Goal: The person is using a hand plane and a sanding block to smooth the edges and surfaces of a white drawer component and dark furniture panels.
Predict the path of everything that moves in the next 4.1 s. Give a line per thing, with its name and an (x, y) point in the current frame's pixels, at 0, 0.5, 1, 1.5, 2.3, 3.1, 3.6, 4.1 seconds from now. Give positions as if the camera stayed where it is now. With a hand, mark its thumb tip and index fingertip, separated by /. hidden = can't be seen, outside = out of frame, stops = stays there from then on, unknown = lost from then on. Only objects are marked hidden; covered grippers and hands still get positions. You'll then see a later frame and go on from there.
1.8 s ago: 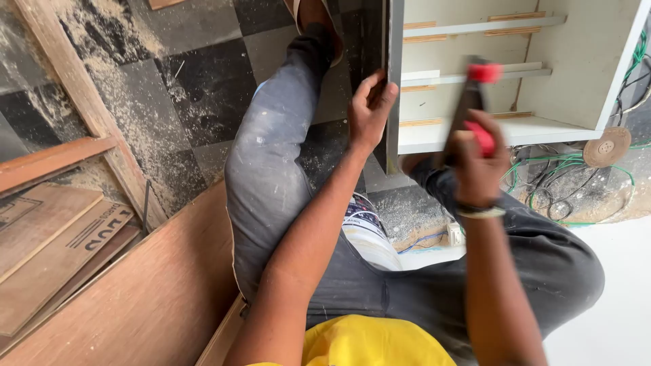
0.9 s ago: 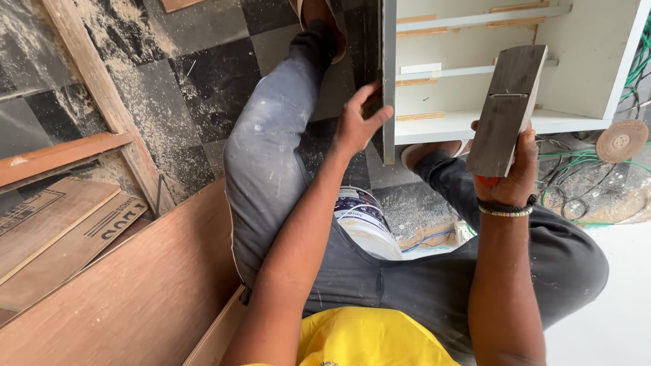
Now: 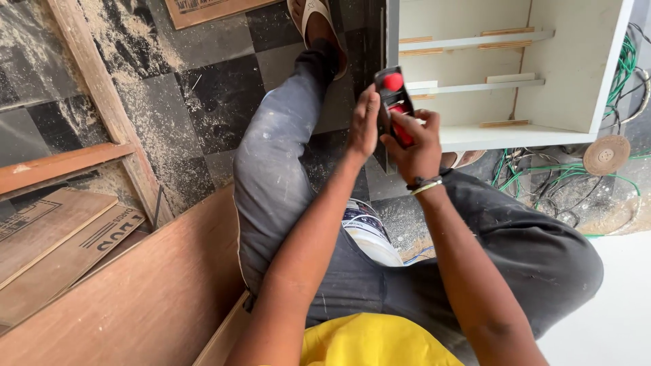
black hand plane with red handles: (397, 107) (380, 100) (388, 32) (407, 57) (369, 4) outside outside outside
left hand: (373, 96)/(380, 84) (365, 89)/(379, 82) (355, 20)/(375, 12) (378, 71)/(369, 53) outside/(371, 1) outside outside outside
right hand: (385, 138)/(396, 111) (380, 130)/(380, 110) (384, 67)/(385, 45) (395, 79)/(405, 59) (368, 38)/(370, 20) outside (371, 11)/outside outside

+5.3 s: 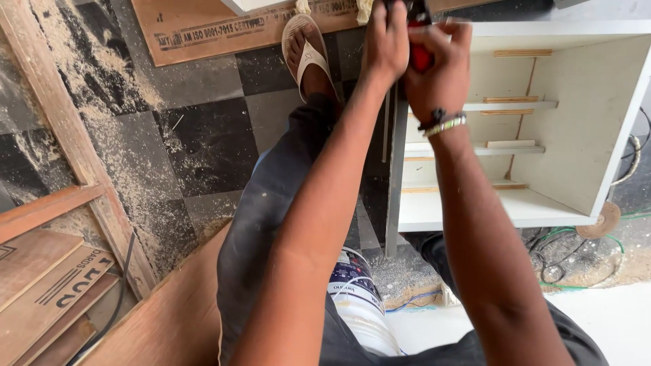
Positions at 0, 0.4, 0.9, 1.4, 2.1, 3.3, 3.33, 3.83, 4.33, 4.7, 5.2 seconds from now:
black hand plane with red handles: (418, 33) outside (495, 99) (566, 210) (545, 230) (612, 269) (611, 269) outside outside outside hidden
left hand: (399, 8)/(399, 6) outside outside (425, 52)/(398, 24) outside (377, 106)/(372, 104) (379, 117)/(370, 115) (381, 208)/(373, 199) (369, 242)/(362, 218) (364, 238)/(385, 222) (377, 207)/(379, 193)
right hand: (404, 53)/(413, 35) outside outside (549, 214)/(561, 197) (523, 236)/(537, 217) (561, 235)/(581, 219) (561, 234)/(582, 218) (590, 231)/(611, 217) (642, 234)/outside outside (519, 274)/(509, 257)

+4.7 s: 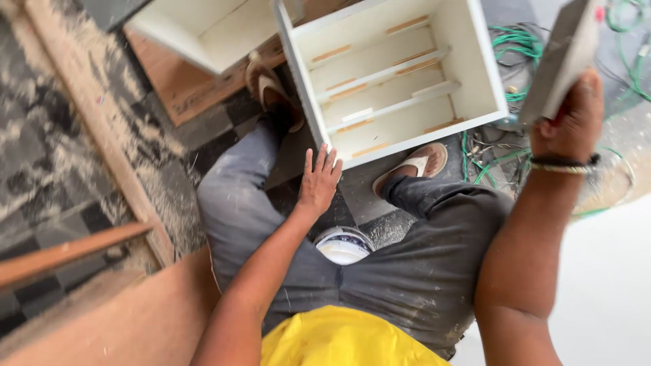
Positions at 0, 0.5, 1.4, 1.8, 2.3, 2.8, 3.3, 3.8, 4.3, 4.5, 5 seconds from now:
black hand plane with red handles: (561, 59) hidden hidden (435, 237) stops
white drawer with dark front panel: (389, 77) (389, 77) (389, 77) (391, 73) (396, 74) (383, 96) (386, 95) (390, 81) (408, 85) (406, 90) (419, 96)
left hand: (333, 184)/(339, 158) (347, 167)/(347, 157) (317, 195)/(325, 166) (336, 173)/(335, 177) (342, 173)/(338, 177) (331, 186)/(342, 178) (310, 141)/(321, 120) (284, 91)/(293, 57) (285, 72)/(301, 51) (278, 63)/(301, 62) (278, 54)/(299, 63)
right hand: (588, 73)/(578, 62) (512, 202)/(502, 194) (482, 180)/(483, 182) (434, 166)/(432, 126) (439, 150)/(433, 140) (457, 151)/(452, 141) (455, 111)/(448, 93) (427, 50)/(449, 21) (530, 91)/(532, 117) (528, 94)/(536, 120) (547, 76)/(543, 108)

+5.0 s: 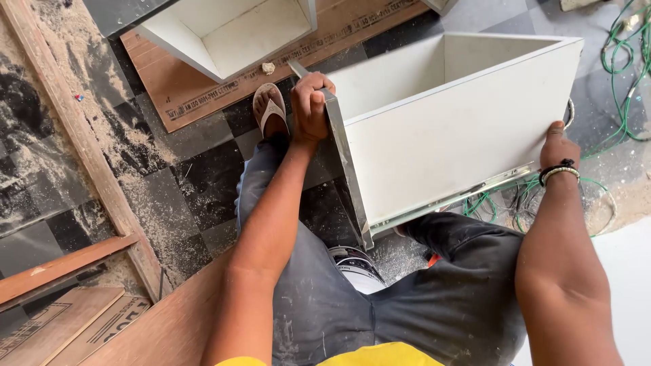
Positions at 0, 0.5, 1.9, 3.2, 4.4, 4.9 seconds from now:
black hand plane with red handles: (431, 259) (431, 259) (431, 259) (629, 261) (346, 215) (352, 220)
white drawer with dark front panel: (442, 132) (442, 127) (393, 106) (421, 128) (424, 92) (420, 102)
left hand: (316, 93)/(328, 96) (288, 66)/(312, 92) (298, 132)/(271, 101) (345, 215)/(341, 210) (290, 92)/(295, 93) (287, 60)/(300, 57)
right hand: (560, 118)/(548, 145) (559, 106)/(557, 126) (441, 249)/(447, 251) outside/(638, 246) (348, 226)/(352, 209) (348, 237)/(353, 221)

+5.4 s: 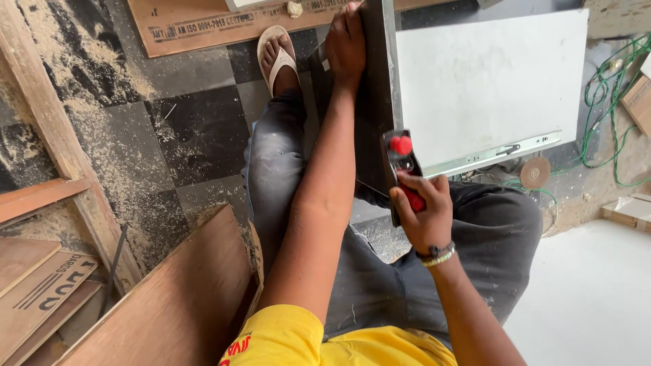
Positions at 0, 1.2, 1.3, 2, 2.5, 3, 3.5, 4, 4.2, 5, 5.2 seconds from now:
black hand plane with red handles: (404, 175) (404, 182) (407, 215) (402, 110) (390, 16) outside (411, 193) (410, 208) (410, 218) (395, 85) (385, 16)
left hand: (349, 8)/(358, 8) (356, 23)/outside (356, 26)/outside (356, 25)/(360, 2) (354, 25)/outside (353, 18)/outside (357, 27)/outside (369, 66)/outside (370, 63)/outside (374, 69)/outside (371, 70)/outside
right hand: (394, 188)/(403, 173) (397, 194)/(406, 179) (399, 228)/(406, 208) (389, 131)/(398, 114) (377, 24)/(388, 14) outside (404, 207)/(413, 190) (398, 227)/(409, 208) (403, 233)/(410, 218) (384, 100)/(391, 87) (373, 26)/(382, 20)

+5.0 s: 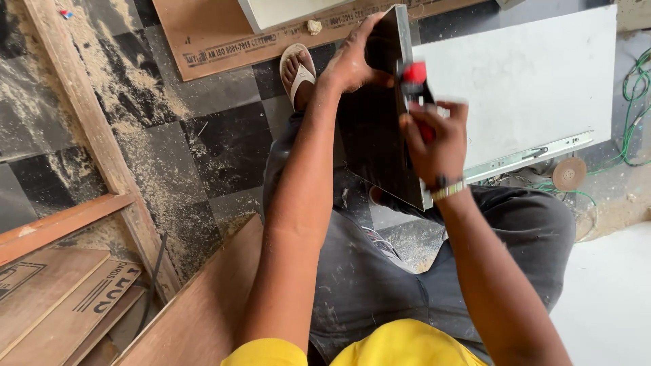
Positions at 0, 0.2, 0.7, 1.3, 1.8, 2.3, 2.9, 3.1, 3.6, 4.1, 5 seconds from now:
black hand plane with red handles: (416, 104) (405, 38) (412, 22) (426, 193) (403, 65) (392, 6) (433, 233) (422, 184) (407, 76) (413, 114) (423, 178)
white drawer with dark front panel: (496, 104) (494, 103) (496, 98) (495, 104) (494, 101) (495, 96) (493, 110) (497, 110) (496, 103) (503, 91) (494, 103)
right hand: (406, 120)/(413, 107) (394, 50)/(403, 44) (410, 34)/(415, 25) (417, 209)/(425, 197) (392, 86)/(399, 74) outside (423, 249)/(431, 236) (412, 206)/(419, 193) (395, 94)/(403, 81) unknown

